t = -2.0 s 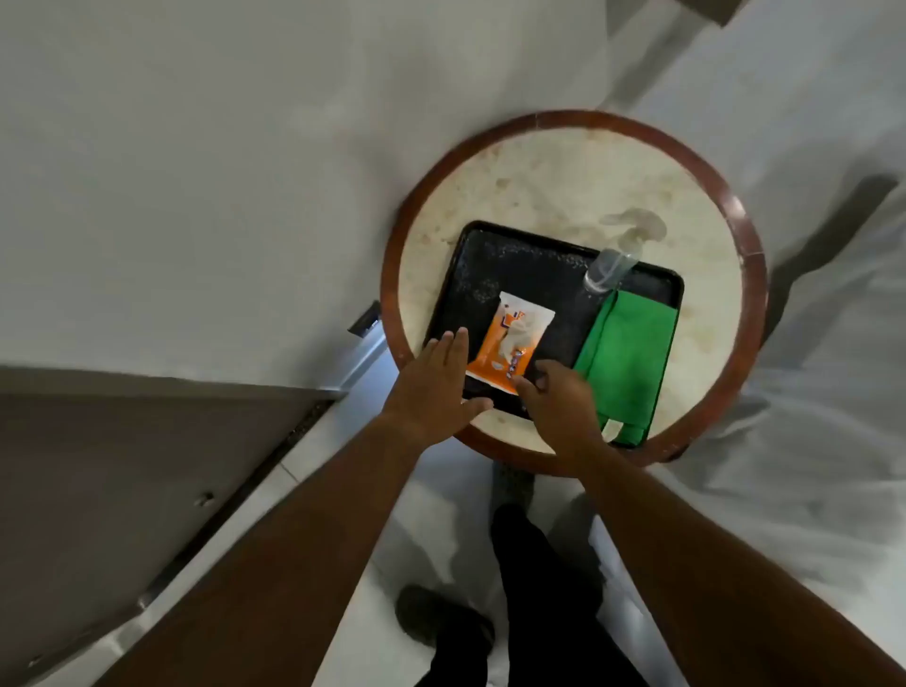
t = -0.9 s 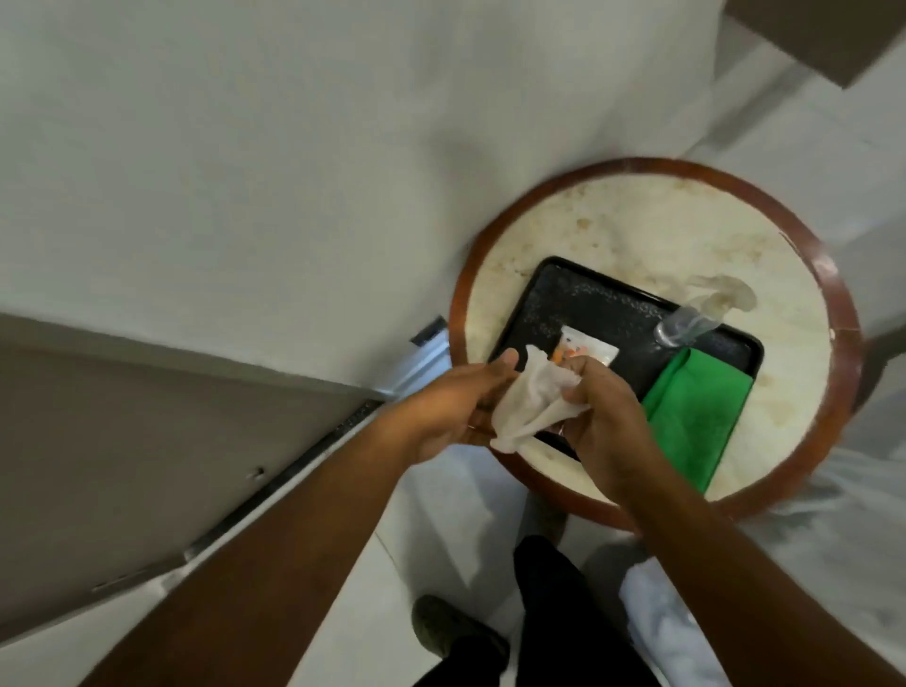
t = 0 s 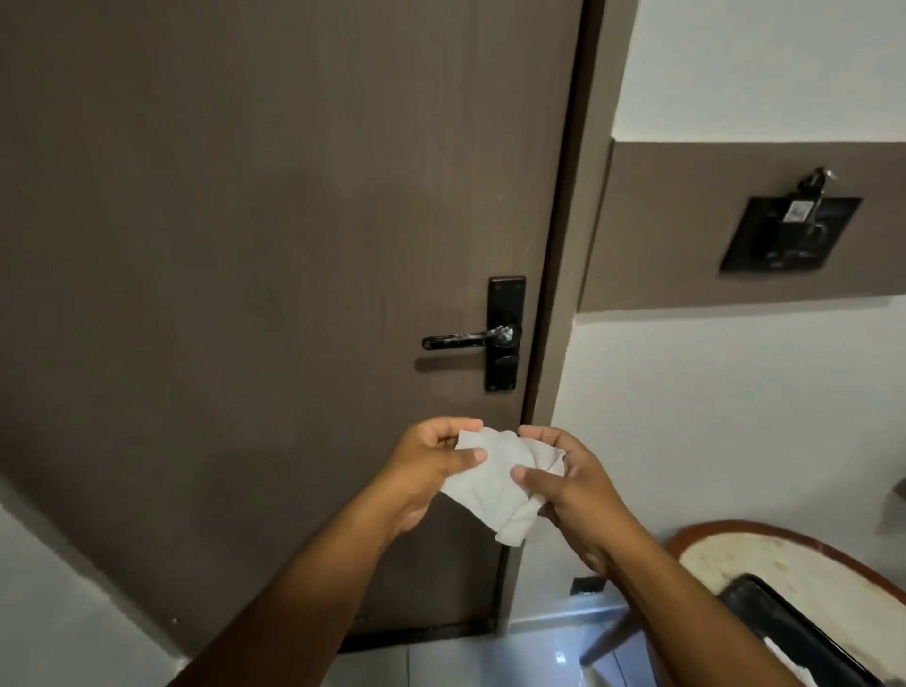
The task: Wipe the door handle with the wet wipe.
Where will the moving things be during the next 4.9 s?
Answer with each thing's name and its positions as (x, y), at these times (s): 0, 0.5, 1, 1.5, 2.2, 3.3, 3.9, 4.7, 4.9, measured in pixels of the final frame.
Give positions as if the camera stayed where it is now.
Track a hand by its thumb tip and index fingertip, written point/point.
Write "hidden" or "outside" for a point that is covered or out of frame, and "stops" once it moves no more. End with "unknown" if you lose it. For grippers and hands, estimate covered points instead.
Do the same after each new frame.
white wet wipe: (501, 483) (480, 373) (472, 343) (470, 341) (464, 339) (463, 349) (477, 350) (431, 352) (435, 352)
left hand: (481, 457)/(487, 433) (421, 353)/(439, 343) (426, 333)/(428, 318) (425, 340)/(428, 354) (469, 197)/(468, 151) (482, 187)/(492, 118) (487, 190)/(501, 122) (482, 210)/(501, 140) (480, 211)/(500, 142)
right hand: (514, 468)/(519, 434) (520, 343)/(535, 319) (517, 308)/(519, 305) (502, 329)/(510, 339) (461, 374)/(434, 332) (456, 379)/(425, 338) (491, 384)/(460, 343) (445, 386)/(412, 344) (454, 376)/(425, 334)

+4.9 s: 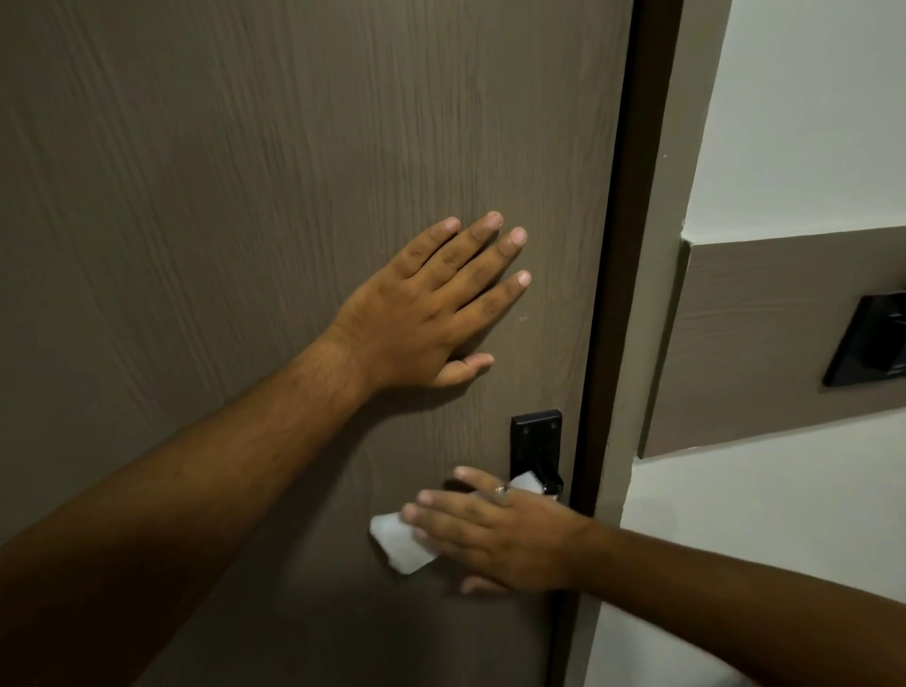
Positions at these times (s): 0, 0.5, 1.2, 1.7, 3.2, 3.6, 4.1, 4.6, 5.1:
white wet wipe: (446, 525) (461, 524) (459, 520) (519, 502) (521, 536) (537, 570) (497, 491) (411, 589) outside
left hand: (499, 342)/(520, 251) (501, 342)/(521, 250) (505, 345)/(527, 253) (501, 343)/(522, 252) (502, 346)/(523, 254) (500, 344)/(521, 251) (500, 343)/(520, 252) (449, 369)/(457, 314) (423, 656)/(433, 661)
right hand: (476, 558)/(430, 504) (474, 577)/(427, 518) (483, 582)/(431, 527) (575, 563)/(527, 481) (491, 548)/(519, 503) (539, 557)/(538, 520) (466, 541)/(463, 470) (435, 534)/(411, 523) (449, 643)/(457, 602)

